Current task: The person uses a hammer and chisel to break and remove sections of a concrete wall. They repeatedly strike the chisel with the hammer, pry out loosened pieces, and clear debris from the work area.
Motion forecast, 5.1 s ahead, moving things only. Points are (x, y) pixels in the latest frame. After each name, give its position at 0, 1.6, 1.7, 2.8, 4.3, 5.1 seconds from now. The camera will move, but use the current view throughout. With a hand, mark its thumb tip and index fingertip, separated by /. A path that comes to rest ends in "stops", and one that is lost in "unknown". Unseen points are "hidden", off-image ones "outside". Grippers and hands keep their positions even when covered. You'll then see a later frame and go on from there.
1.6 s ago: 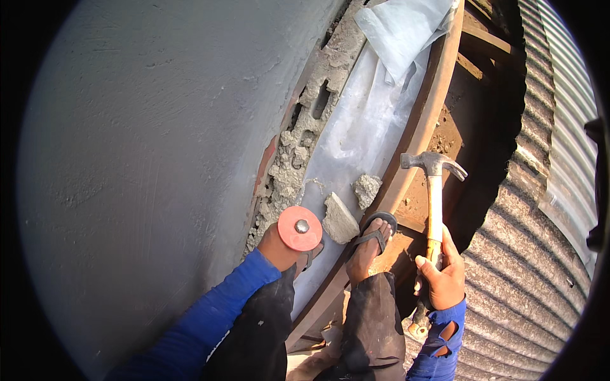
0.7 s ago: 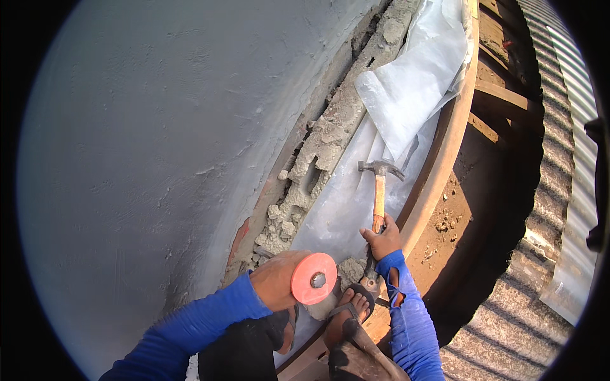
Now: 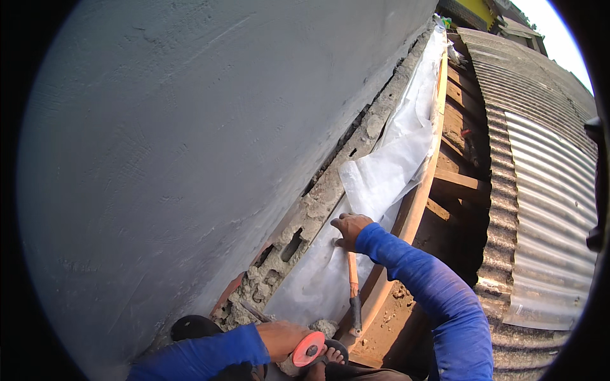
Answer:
claw hammer with orange handle: (353, 274) (353, 274) (353, 274) (293, 286) (311, 285) (304, 271)
right hand: (338, 243)/(337, 226) (284, 242)/(285, 238) (285, 243)/(285, 238) (285, 291)/(292, 292) (309, 293)/(316, 292) (282, 240)/(285, 233)

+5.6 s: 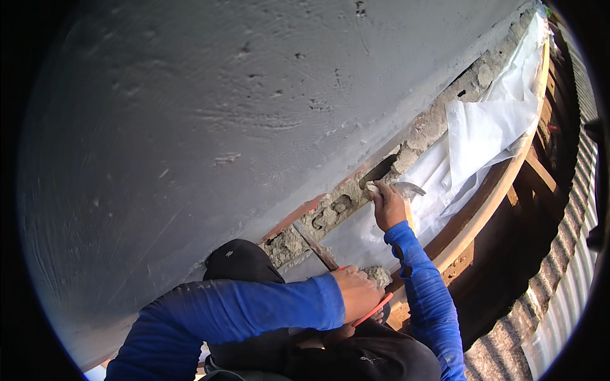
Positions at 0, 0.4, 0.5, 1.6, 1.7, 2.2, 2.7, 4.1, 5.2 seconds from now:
claw hammer with orange handle: (408, 219) (408, 219) (408, 219) (403, 219) (397, 222) (387, 220) (392, 211) (388, 232) (388, 236)
left hand: (365, 314)/(366, 297) (363, 311)/(363, 298) (363, 312)/(365, 298) (365, 306)/(364, 296) (366, 306)/(364, 295) (363, 303)/(362, 292) (358, 303)/(361, 294) (360, 309)/(361, 298) (354, 311)/(357, 302)
right hand: (374, 190)/(378, 181) (372, 188)/(378, 178) (374, 189)/(379, 183) (396, 235)/(403, 208) (394, 235)/(394, 210) (381, 233)/(387, 210) (385, 219)/(388, 192) (370, 232)/(392, 214) (366, 234)/(387, 218)

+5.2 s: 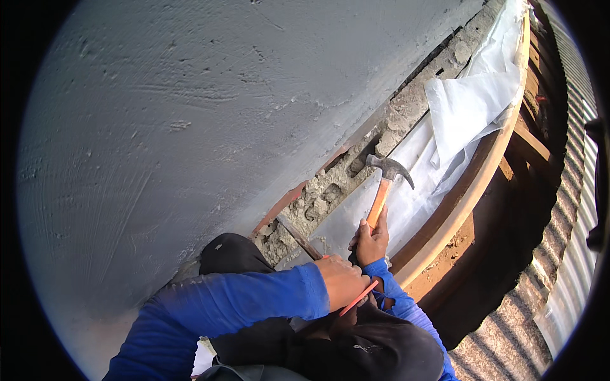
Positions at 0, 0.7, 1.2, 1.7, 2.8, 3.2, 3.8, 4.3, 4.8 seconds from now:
claw hammer with orange handle: (374, 215) (353, 205) (342, 218) (344, 230) (394, 188) (390, 178) (421, 168) (423, 175) (423, 175)
right hand: (359, 220)/(378, 203) (345, 215)/(359, 194) (343, 235)/(347, 206) (349, 239)/(350, 214) (390, 194)/(405, 171) (386, 184)/(401, 159) (419, 170)/(427, 155) (356, 139)/(366, 128) (343, 167)/(349, 154)

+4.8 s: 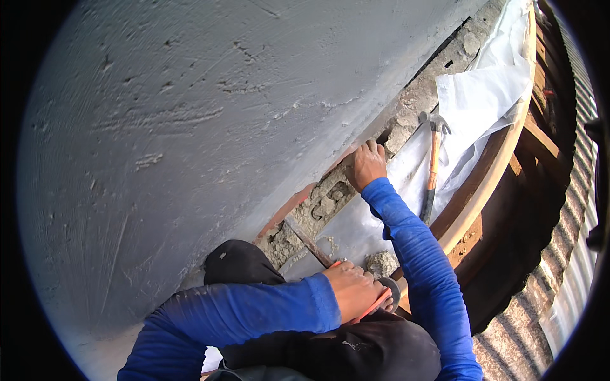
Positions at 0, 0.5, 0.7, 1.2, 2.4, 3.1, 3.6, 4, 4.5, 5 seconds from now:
claw hammer with orange handle: (433, 171) (433, 171) (433, 171) (433, 171) (373, 206) (371, 200) (383, 201) (414, 213) (393, 220) (403, 218)
right hand: (350, 165)/(356, 150) (349, 169)/(353, 156) (344, 164)/(353, 150) (346, 161)/(362, 151) (363, 230)/(377, 219) (358, 226)/(369, 220) (367, 226)/(376, 221) (395, 220)/(400, 223) (375, 245)/(384, 242) (397, 231)/(408, 224)

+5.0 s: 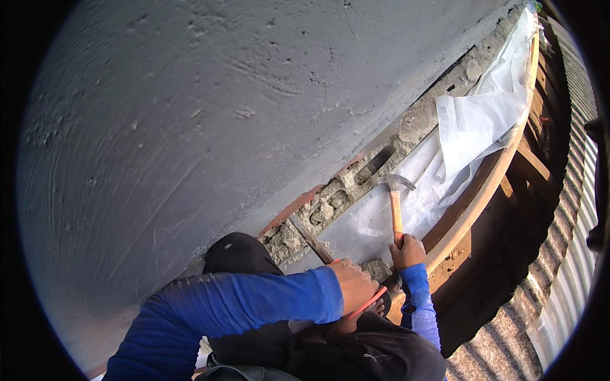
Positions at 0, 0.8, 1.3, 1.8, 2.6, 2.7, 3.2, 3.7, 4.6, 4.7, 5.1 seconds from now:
claw hammer with orange handle: (397, 229) (397, 212) (396, 223) (367, 201) (373, 206) (384, 213) (410, 210) (420, 210) (418, 211) (418, 213) (415, 193)
left hand: (363, 302)/(362, 290) (360, 305)/(362, 291) (355, 305)/(360, 292) (358, 303)/(358, 293) (356, 304)/(361, 293) (354, 304)/(359, 292) (350, 305)/(357, 293) (351, 304)/(358, 292) (349, 305)/(357, 290) (352, 304)/(359, 289) (354, 302)/(360, 289)
right hand: (391, 241)/(401, 235) (354, 168)/(362, 156) (387, 223)/(391, 223) (360, 210)/(376, 183) (366, 205)/(386, 185) (377, 215)/(395, 197) (404, 204)/(420, 194) (415, 205)/(431, 198) (409, 207)/(426, 198) (409, 206)/(427, 200) (402, 191)/(427, 174)

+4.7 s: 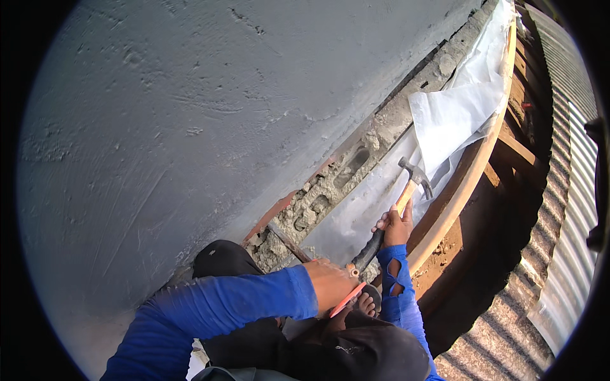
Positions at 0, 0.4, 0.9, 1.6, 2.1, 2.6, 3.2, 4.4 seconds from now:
claw hammer with orange handle: (396, 210) (388, 189) (392, 182) (400, 215) (401, 206) stops
left hand: (337, 303)/(343, 289) (339, 301)/(344, 289) (336, 302)/(345, 289) (339, 303)/(345, 289) (340, 301)/(344, 290) (342, 304)/(343, 293) (347, 302)/(349, 290) (349, 300)/(357, 286)
right hand: (390, 205)/(409, 197) (380, 190)/(404, 171) (379, 184)/(402, 162) (391, 214)/(404, 204) (371, 174)/(381, 164) (364, 159)/(374, 152) (355, 166)/(371, 150) (351, 164)/(366, 153)

